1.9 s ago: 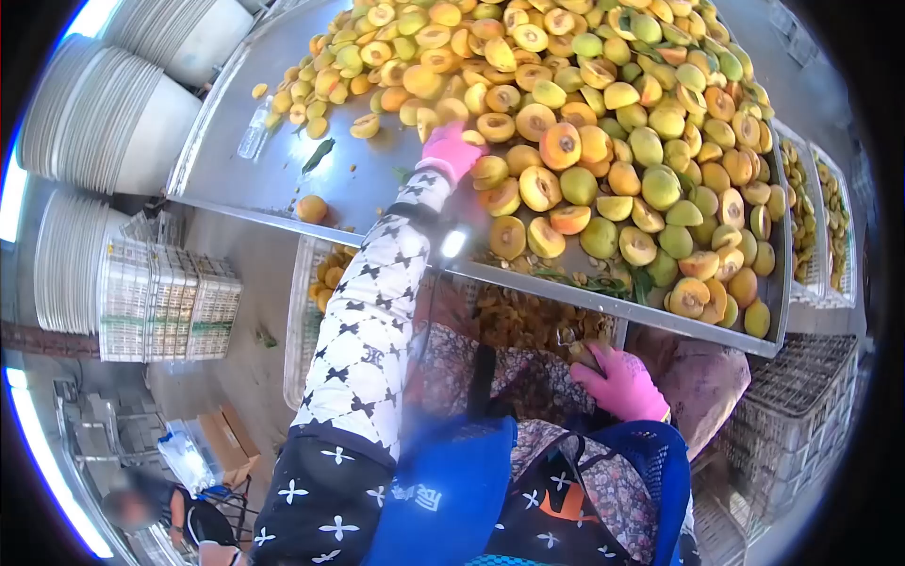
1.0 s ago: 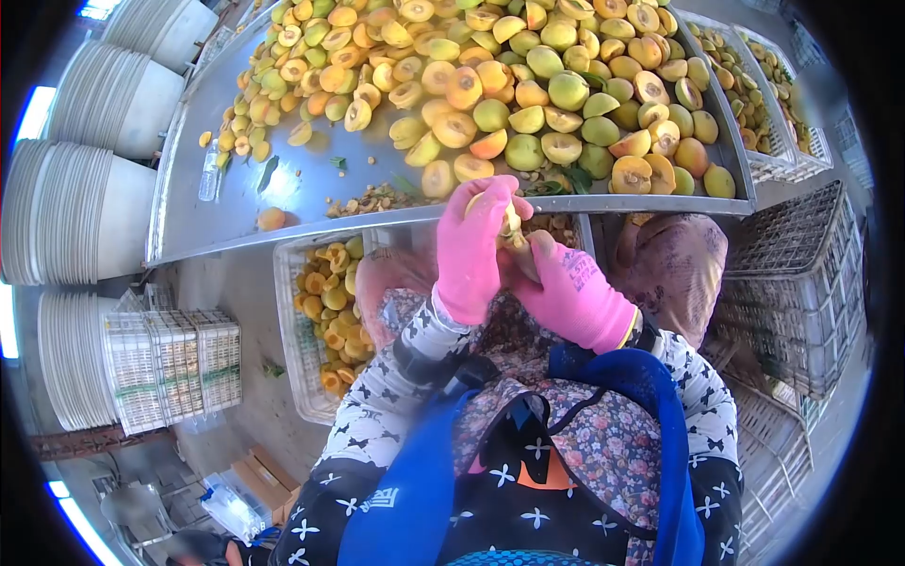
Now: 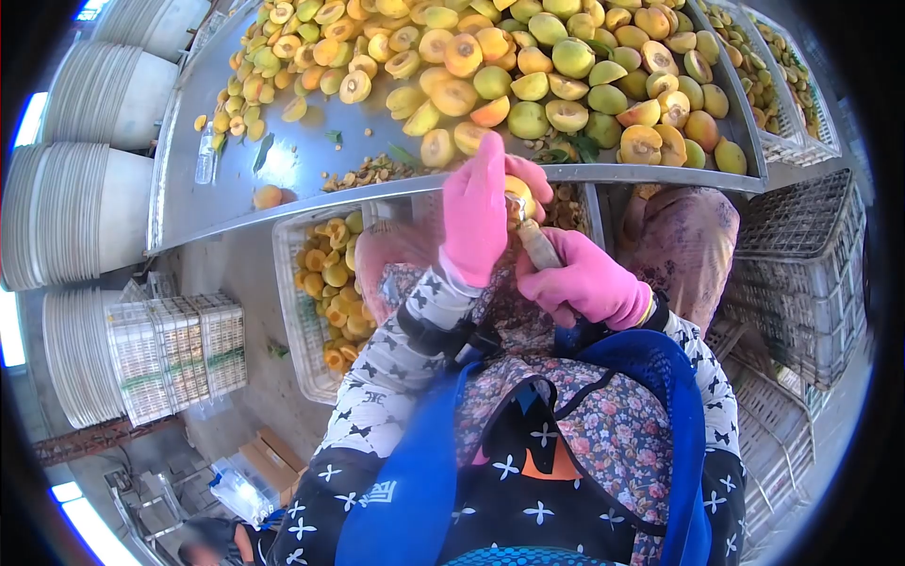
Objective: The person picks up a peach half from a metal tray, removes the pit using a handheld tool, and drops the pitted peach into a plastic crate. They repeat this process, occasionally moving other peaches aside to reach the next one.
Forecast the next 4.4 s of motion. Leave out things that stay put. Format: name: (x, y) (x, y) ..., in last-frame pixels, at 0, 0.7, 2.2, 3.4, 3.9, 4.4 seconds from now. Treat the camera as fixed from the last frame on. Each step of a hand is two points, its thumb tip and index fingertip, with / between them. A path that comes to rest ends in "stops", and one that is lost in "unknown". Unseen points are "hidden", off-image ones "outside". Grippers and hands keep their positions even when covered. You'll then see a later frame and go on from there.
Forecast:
metal pitting tool with wooden handle: (534, 241) (505, 307) (522, 213) (513, 217) (553, 192) (535, 217)
yellow peach half: (515, 200) (486, 199) hidden hidden hidden hidden
yellow peach half: (437, 147) (437, 147) (492, 180) (504, 188) (492, 175) (502, 189)
left hand: (490, 140)/(532, 183) (442, 145)/(492, 166) (463, 148)/(493, 137) (500, 165)/(504, 157) (477, 174)/(492, 126) (502, 167)/(504, 146)
right hand: (527, 292)/(529, 285) (513, 352)/(506, 336) (516, 239)/(529, 203) (506, 245)/(520, 228) (545, 219)/(561, 200) (535, 237)/(550, 220)

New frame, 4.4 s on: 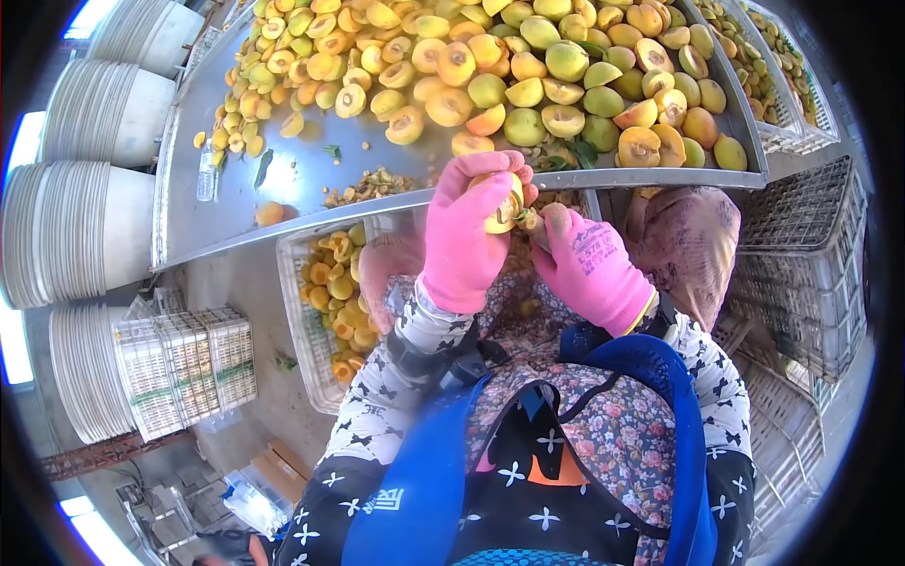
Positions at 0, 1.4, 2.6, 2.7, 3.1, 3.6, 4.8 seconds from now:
metal pitting tool with wooden handle: (534, 226) (532, 275) (487, 225) (493, 225) (505, 218) (504, 237) (502, 245)
yellow peach half: (499, 202) (468, 224) hidden hidden hidden hidden hidden
yellow peach half: (406, 125) (406, 125) (450, 194) (457, 199) (464, 203) (477, 205) (489, 207)
left hand: (498, 181)/(499, 159) (438, 166)/(493, 207) (414, 189)/(427, 128) (415, 186)/(434, 128) (454, 176)/(454, 140) (432, 161)/(461, 144) (453, 147)/(482, 143)
right hand: (535, 246)/(550, 229) (530, 324)/(536, 323) (484, 252)/(489, 214) (490, 252)/(497, 215) (506, 242)/(513, 215) (500, 263)/(514, 247) (497, 290)/(501, 288)

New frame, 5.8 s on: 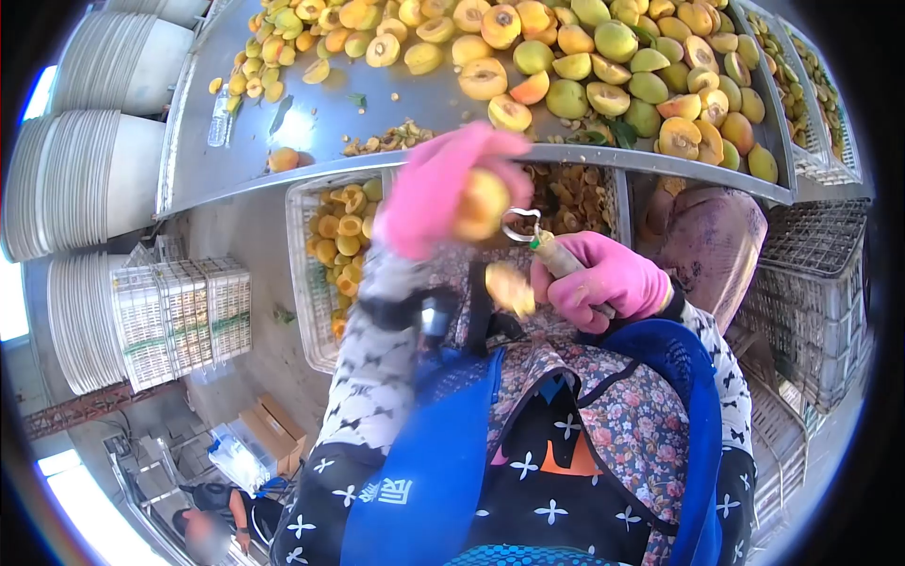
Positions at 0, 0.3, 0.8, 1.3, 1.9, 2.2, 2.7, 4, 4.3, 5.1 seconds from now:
metal pitting tool with wooden handle: (552, 252) (570, 207) (580, 188) (567, 180) (573, 196) (561, 207) (570, 221) (586, 190) (591, 119) (553, 184)
large yellow peach half: (482, 78) (482, 78) (480, 86) (541, 149) (537, 173) (549, 159) (556, 181) hidden hidden hidden
yellow peach half: (509, 113) (509, 113) (509, 113) (509, 113) (509, 113) (509, 113) (509, 113) (496, 119) (550, 148) (532, 141)
left hand: (484, 135)/(518, 152) (379, 123)/(384, 110) (485, 85)/(466, 71) (508, 118)/(539, 99) (540, 142)/(550, 129) (516, 121)/(536, 113) (547, 120)/(576, 145) (492, 118)/(479, 92) (558, 138)/(567, 109) (524, 121)/(530, 104)
right hand: (561, 302)/(547, 296) (565, 241)/(570, 231) (572, 215)/(584, 193) (561, 203)/(576, 178) (569, 218)/(581, 196) (545, 237)/(560, 220) (561, 269)/(558, 270) (572, 218)/(575, 194) (575, 148)/(576, 134) (543, 219)/(559, 196)

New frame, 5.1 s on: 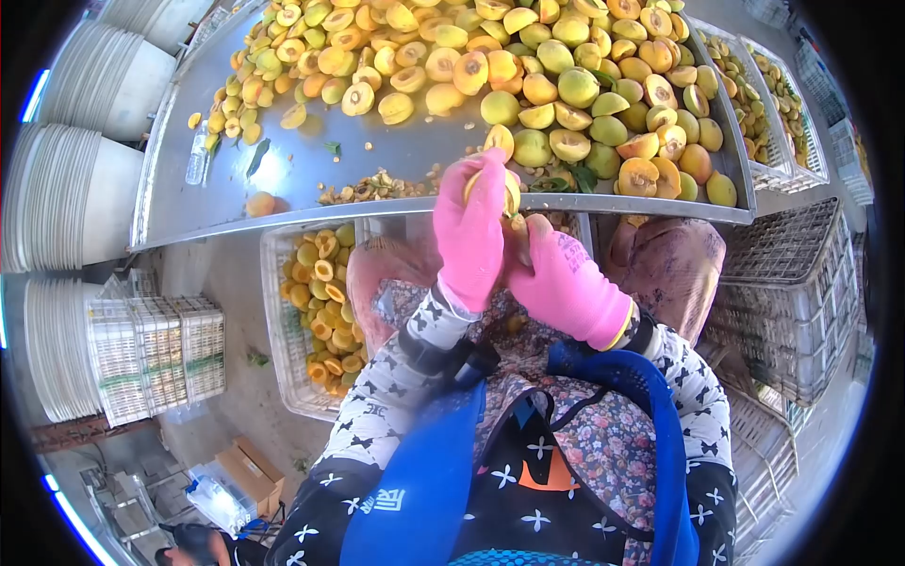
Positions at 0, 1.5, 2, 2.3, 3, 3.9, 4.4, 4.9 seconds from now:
metal pitting tool with wooden handle: (518, 232) (526, 227) (526, 241) (526, 254) (512, 266) (507, 291) (506, 298) (571, 260)
yellow peach half: (498, 194) (499, 220) (498, 220) (501, 238) (503, 224) (485, 261) hidden hidden
red-blushed peach half: (498, 143) (498, 143) (498, 143) (498, 143) (498, 143) (498, 143) (498, 143) (512, 159)
left hand: (491, 177)/(496, 159) (487, 181)/(511, 195) (473, 178)/(499, 174) (509, 208)/(513, 197) (491, 179)/(523, 205) (470, 200)/(515, 243) (310, 249)/(321, 235) (505, 172)/(521, 129)
right hand: (509, 265)/(523, 243) (534, 243)/(538, 220) (522, 257)/(534, 235) (533, 276)/(542, 252) (501, 306)/(502, 302) (501, 330)/(511, 324) (501, 335)/(507, 323) (556, 286)/(557, 276)

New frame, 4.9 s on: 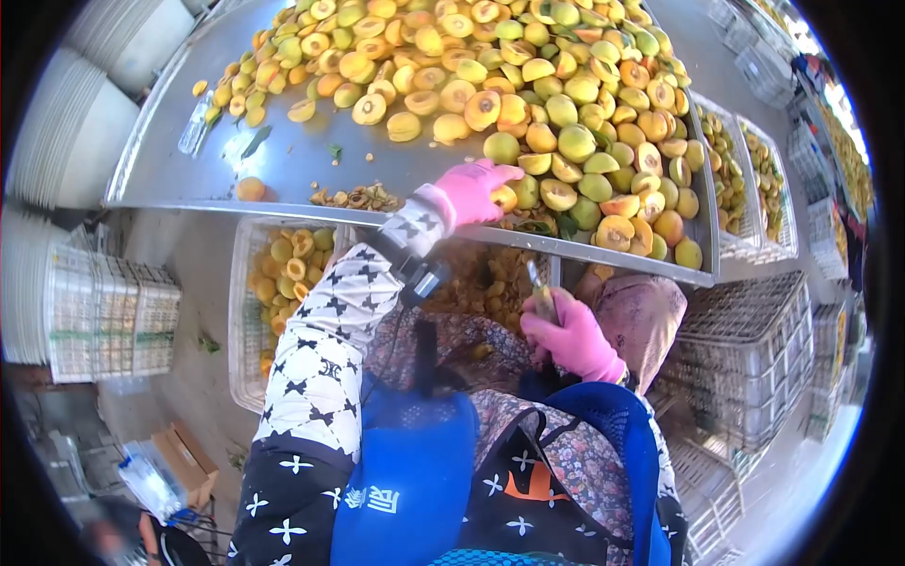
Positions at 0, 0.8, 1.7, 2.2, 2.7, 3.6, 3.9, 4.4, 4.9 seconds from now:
metal pitting tool with wooden handle: (543, 299) (523, 275) (495, 308) (505, 308) (514, 296) (518, 277) (510, 278) (500, 288) (500, 298)
red-blushed peach half: (502, 198) (501, 249) (505, 260) (506, 267) (501, 267) (481, 237) (492, 252) (490, 262) (491, 271)
left hand: (494, 209)/(517, 172) (483, 223)/(506, 206) (516, 246)/(524, 233) (510, 241)/(531, 235) (504, 241)/(522, 238) (479, 232)/(486, 199) (486, 229)/(500, 215) (493, 225)/(502, 219) (485, 235)/(509, 234)
right hand: (526, 320)/(528, 311) (508, 297)/(530, 274) (474, 336)/(476, 325) (490, 333)/(495, 335) (500, 316)/(519, 296) (501, 299)/(523, 273) (497, 295)/(517, 284) (483, 307)/(492, 319) (490, 315)/(504, 305)

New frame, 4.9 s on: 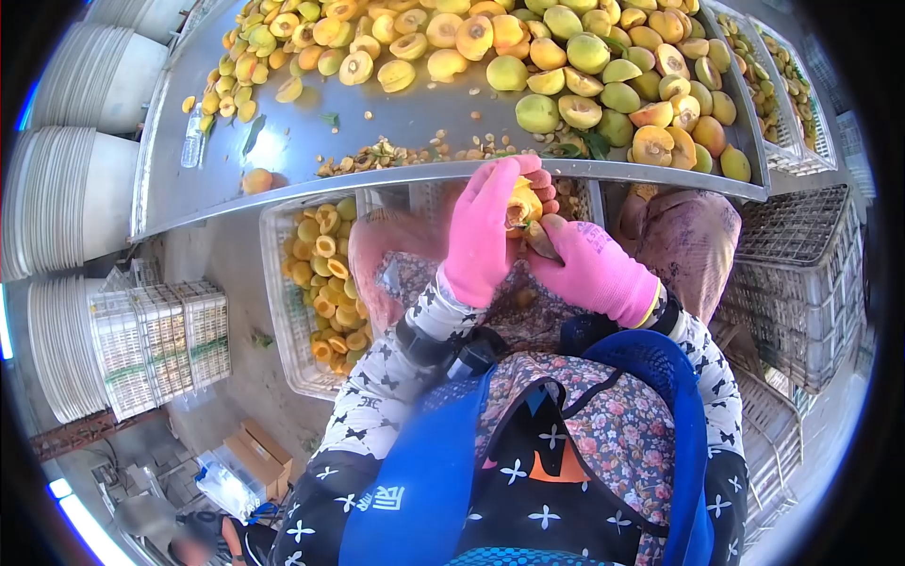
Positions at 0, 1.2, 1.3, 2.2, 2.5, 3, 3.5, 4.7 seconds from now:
metal pitting tool with wooden handle: (537, 236) (567, 226) (568, 220) (550, 212) (534, 215) (528, 223) (585, 193) (533, 226)
yellow peach half: (396, 76) (398, 67) (394, 68) (524, 200) (523, 200) (519, 198) (522, 170) (540, 179)
left hand: (504, 166)/(533, 160) (414, 82)/(386, 58) (416, 75)/(386, 58) (516, 160)/(529, 142) (517, 166)/(521, 146) (525, 172)/(527, 156) (480, 154)/(510, 121) (502, 130)/(538, 141)
right hand: (529, 258)/(543, 243) (566, 244)/(572, 220) (566, 241)/(570, 212) (547, 235)/(560, 210) (532, 248)/(542, 227) (519, 244)/(534, 227) (569, 213)/(587, 195) (524, 254)/(536, 232)

